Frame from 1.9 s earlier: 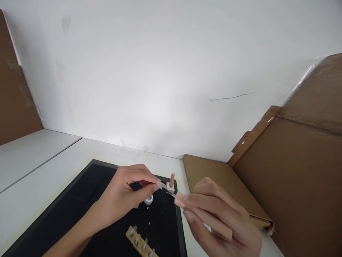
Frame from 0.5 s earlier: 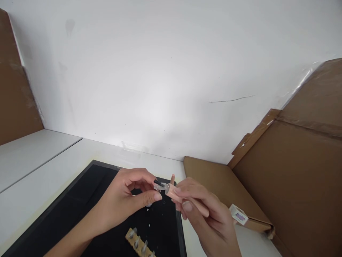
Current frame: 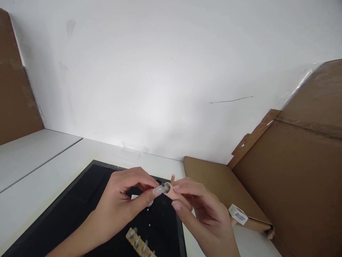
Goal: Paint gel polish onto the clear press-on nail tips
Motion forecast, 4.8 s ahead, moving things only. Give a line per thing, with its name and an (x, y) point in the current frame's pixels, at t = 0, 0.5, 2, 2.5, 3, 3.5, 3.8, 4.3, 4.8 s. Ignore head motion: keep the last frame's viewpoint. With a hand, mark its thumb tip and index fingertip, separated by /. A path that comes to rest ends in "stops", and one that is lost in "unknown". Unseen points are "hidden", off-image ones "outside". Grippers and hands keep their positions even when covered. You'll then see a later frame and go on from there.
clear press-on nail tip on a small stem: (159, 190) (159, 192) (159, 190) (158, 188) (157, 188) (158, 183) stops
left hand: (159, 189)/(161, 194) (157, 190)/(159, 193) (158, 188)/(161, 192) (154, 185)/(160, 188) (157, 189)/(160, 192) (154, 182)/(157, 187) (154, 181)/(158, 188) (151, 183)/(156, 192) (152, 183)/(156, 191)
right hand: (174, 195)/(172, 191) (174, 197)/(170, 191) (177, 201)/(168, 195) (176, 199)/(168, 191) (172, 197)/(170, 191) (175, 202)/(168, 191) (174, 201)/(167, 189) (172, 201)/(164, 188) (170, 199)/(164, 187)

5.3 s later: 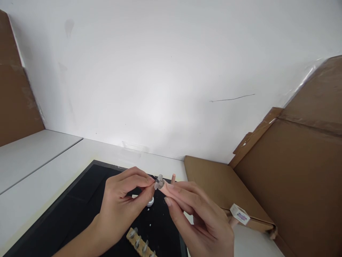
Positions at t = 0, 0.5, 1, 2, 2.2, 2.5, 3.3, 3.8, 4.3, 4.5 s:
pink-handled gel polish brush cap: (176, 197) (176, 196) (176, 195) (198, 195) (205, 189) (191, 197) (193, 203) (191, 204) (193, 203) (193, 200)
left hand: (152, 182)/(156, 190) (152, 182)/(157, 191) (152, 183)/(157, 190) (155, 186)/(157, 190) (154, 182)/(158, 185) (157, 182)/(165, 184) (153, 181)/(162, 184) (152, 182)/(161, 185) stops
right hand: (171, 199)/(163, 189) (174, 201)/(163, 188) (175, 200)/(165, 196) (195, 200)/(194, 194) (203, 193)/(199, 188) (193, 200)/(180, 191) (196, 205)/(180, 198) (194, 206)/(180, 204) (194, 204)/(181, 203) (194, 201)/(181, 197)

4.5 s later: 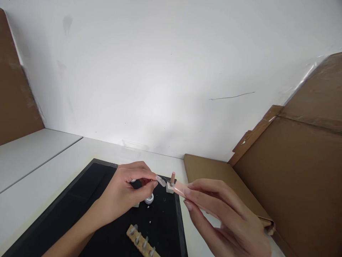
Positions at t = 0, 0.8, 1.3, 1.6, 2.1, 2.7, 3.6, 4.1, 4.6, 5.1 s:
clear press-on nail tip on a small stem: (161, 181) (162, 182) (163, 185) (164, 186) (162, 176) (166, 186) (168, 193) (167, 195) stops
pink-handled gel polish brush cap: (192, 197) (187, 193) (186, 193) (201, 193) (208, 189) (195, 193) (195, 198) (199, 190) (198, 193) (199, 198)
left hand: (153, 181)/(162, 185) (156, 184)/(162, 189) (155, 186)/(164, 190) (157, 186)/(165, 191) (159, 175)/(162, 178) (161, 179)/(162, 184) (164, 185)/(163, 192) (162, 185)/(161, 193) (162, 187)/(161, 194) (161, 185)/(161, 191)
right hand: (193, 197)/(181, 193) (181, 186)/(175, 187) (180, 185)/(174, 188) (193, 188)/(188, 187) (207, 186)/(197, 182) (191, 191)/(186, 197) (185, 191)/(185, 198) (191, 185)/(190, 185) (189, 189)/(189, 190) (190, 190)/(190, 196)

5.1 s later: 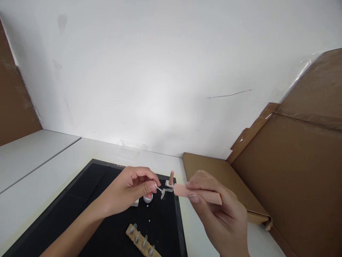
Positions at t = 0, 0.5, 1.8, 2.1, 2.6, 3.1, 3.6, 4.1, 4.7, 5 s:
clear press-on nail tip on a small stem: (162, 193) (161, 192) (159, 184) (160, 184) (160, 183) (160, 183) (159, 181) (159, 182) (158, 184) (157, 186)
pink-handled gel polish brush cap: (196, 193) (199, 201) (197, 205) (197, 203) (194, 207) (189, 206) (196, 210) (189, 207) (195, 207) (201, 209)
left hand: (158, 182)/(159, 188) (160, 180)/(159, 188) (162, 177)/(160, 188) (163, 176)/(160, 189) (163, 176)/(161, 188) (163, 175)/(161, 187) (162, 174)/(159, 187) (161, 175)/(159, 186) (160, 175)/(158, 187) (158, 178)/(157, 190)
right hand: (186, 187)/(186, 192) (186, 194)/(186, 196) (184, 196)/(186, 196) (187, 193)/(187, 200) (183, 200)/(182, 199) (182, 197)/(179, 202) (185, 197)/(184, 204) (182, 197)/(180, 201) (184, 199)/(184, 199) (188, 196)/(189, 198)

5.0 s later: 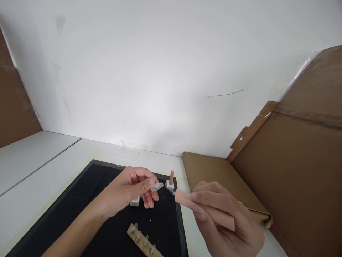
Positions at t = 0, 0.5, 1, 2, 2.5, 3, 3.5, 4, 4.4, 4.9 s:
pink-handled gel polish brush cap: (203, 209) (199, 204) (196, 206) (195, 207) (202, 209) (201, 207) (196, 209) (200, 210) stops
right hand: (189, 197)/(190, 199) (190, 193)/(189, 202) (187, 196)/(187, 202) (186, 199)/(184, 202) (189, 199)/(189, 200) (190, 196)/(188, 201) (186, 202)/(184, 203) (189, 197)/(188, 208) (190, 199)/(188, 205) (189, 196)/(189, 209)

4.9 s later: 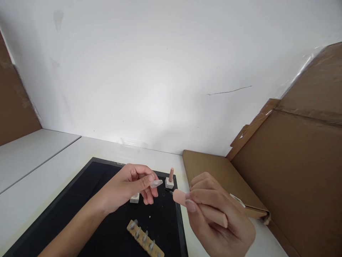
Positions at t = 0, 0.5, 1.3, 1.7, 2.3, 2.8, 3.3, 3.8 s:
pink-handled gel polish brush cap: (198, 208) (195, 205) (194, 207) (191, 211) (190, 211) (194, 213) (194, 214) (191, 210)
right hand: (187, 194)/(187, 206) (186, 193)/(185, 202) (186, 194)/(185, 202) (184, 201)/(182, 208) (182, 201)/(179, 209) (186, 202)/(183, 211) (185, 198)/(183, 211) (185, 197)/(184, 209)

